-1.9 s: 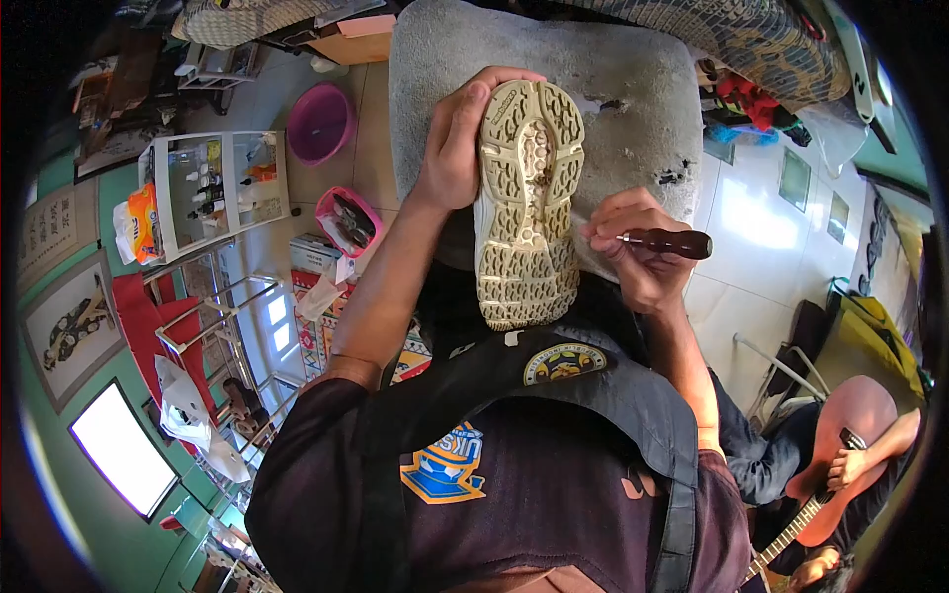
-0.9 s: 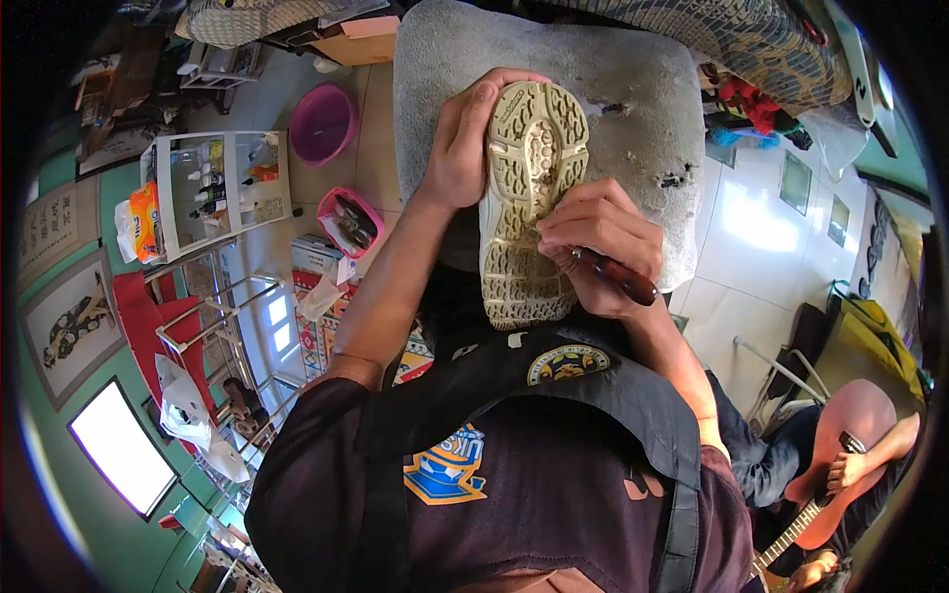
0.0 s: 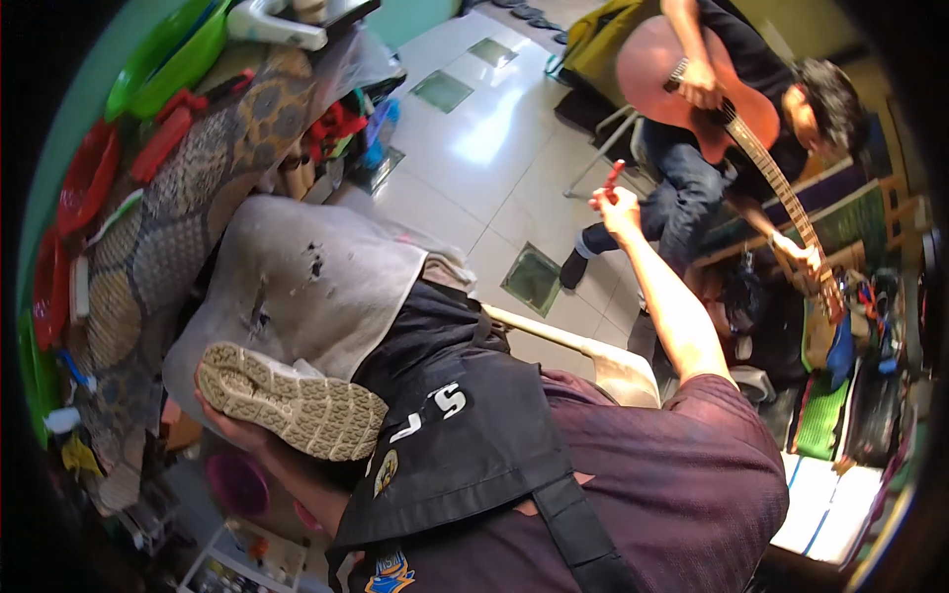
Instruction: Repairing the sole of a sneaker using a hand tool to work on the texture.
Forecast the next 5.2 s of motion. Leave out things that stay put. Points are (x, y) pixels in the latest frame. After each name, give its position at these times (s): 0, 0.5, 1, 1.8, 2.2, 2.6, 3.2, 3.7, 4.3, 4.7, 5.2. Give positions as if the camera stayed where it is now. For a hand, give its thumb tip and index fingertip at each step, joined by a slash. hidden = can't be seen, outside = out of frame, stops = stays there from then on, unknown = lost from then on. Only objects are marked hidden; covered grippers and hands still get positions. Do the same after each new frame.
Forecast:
white sneaker with beige sole: (291, 402) (269, 394) (251, 388) (243, 388) (248, 385) (252, 384) (261, 384) (304, 375) (292, 374) stops
awl with dark red handle: (611, 181) (776, 256) (816, 289) (814, 291) (792, 303) (692, 189) (438, 221) (320, 265) (301, 316) (289, 296) (281, 288)
right hand: (597, 191)/(597, 195) (769, 252)/(765, 252) (811, 288)/(805, 292) (808, 285)/(804, 297) (793, 290)/(787, 287) (668, 182)/(669, 181) (396, 238)/(401, 229) (298, 311)/(293, 300) (283, 346)/(272, 335) (277, 336)/(267, 325) (266, 330)/(259, 318)

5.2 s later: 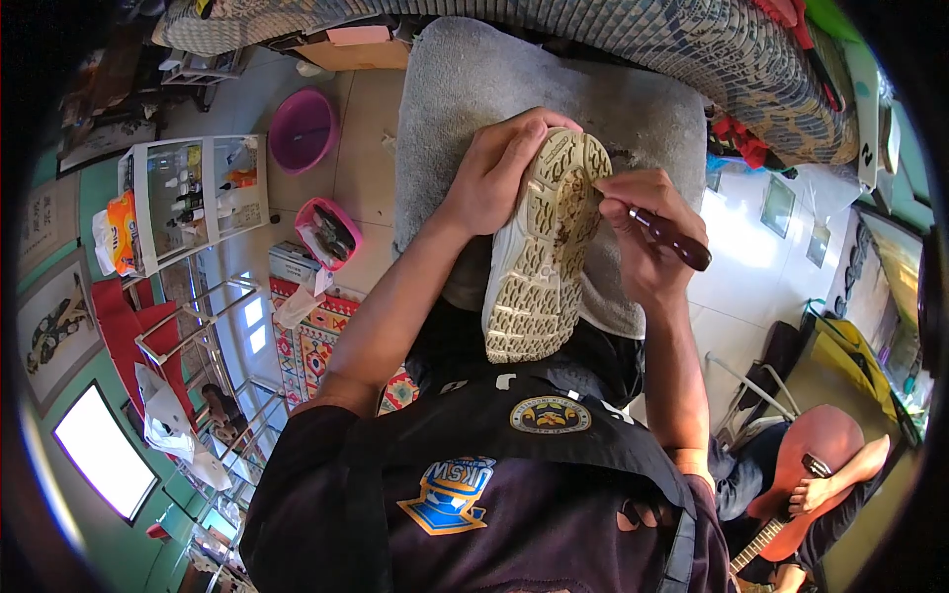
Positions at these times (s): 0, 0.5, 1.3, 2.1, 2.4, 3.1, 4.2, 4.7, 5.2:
white sneaker with beige sole: (544, 245) (541, 244) (542, 244) (509, 227) (497, 223) (528, 235) (540, 225) stops
awl with dark red handle: (658, 230) (649, 222) (648, 195) (781, 308) (781, 428) (794, 458) (681, 198) (675, 198) (679, 192)
left hand: (537, 118)/(578, 135) (534, 119)/(575, 134) (534, 119)/(575, 134) (487, 90)/(540, 101) (478, 90)/(533, 100) (499, 117)/(542, 124) (514, 109)/(566, 124) stops
right hand: (592, 205)/(607, 195) (581, 200)/(591, 187) (577, 184)/(584, 176) (786, 300)/(783, 287) (780, 421)/(773, 424) (796, 432)/(796, 426) (616, 173)/(640, 169) stops

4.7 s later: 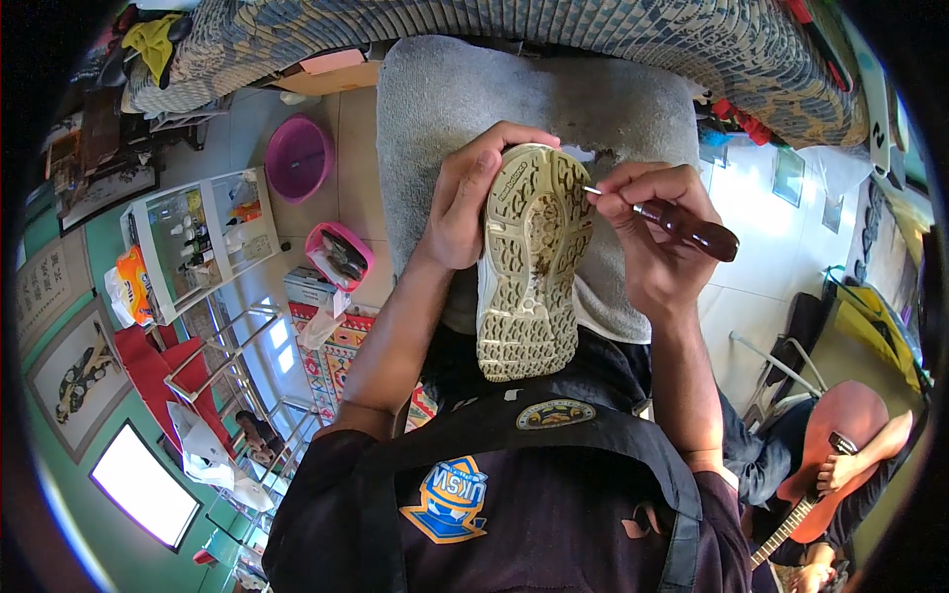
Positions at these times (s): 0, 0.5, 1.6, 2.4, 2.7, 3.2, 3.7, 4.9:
awl with dark red handle: (670, 221) (675, 213) (664, 198) (680, 187) (673, 193) (676, 184) (682, 191) (690, 197)
right hand: (597, 201)/(624, 195) (597, 197)/(624, 191) (587, 187)/(607, 182) (597, 172)/(622, 167) (596, 176)/(620, 173) (601, 174)/(626, 170) (603, 179)/(630, 175) (613, 186)/(639, 177)

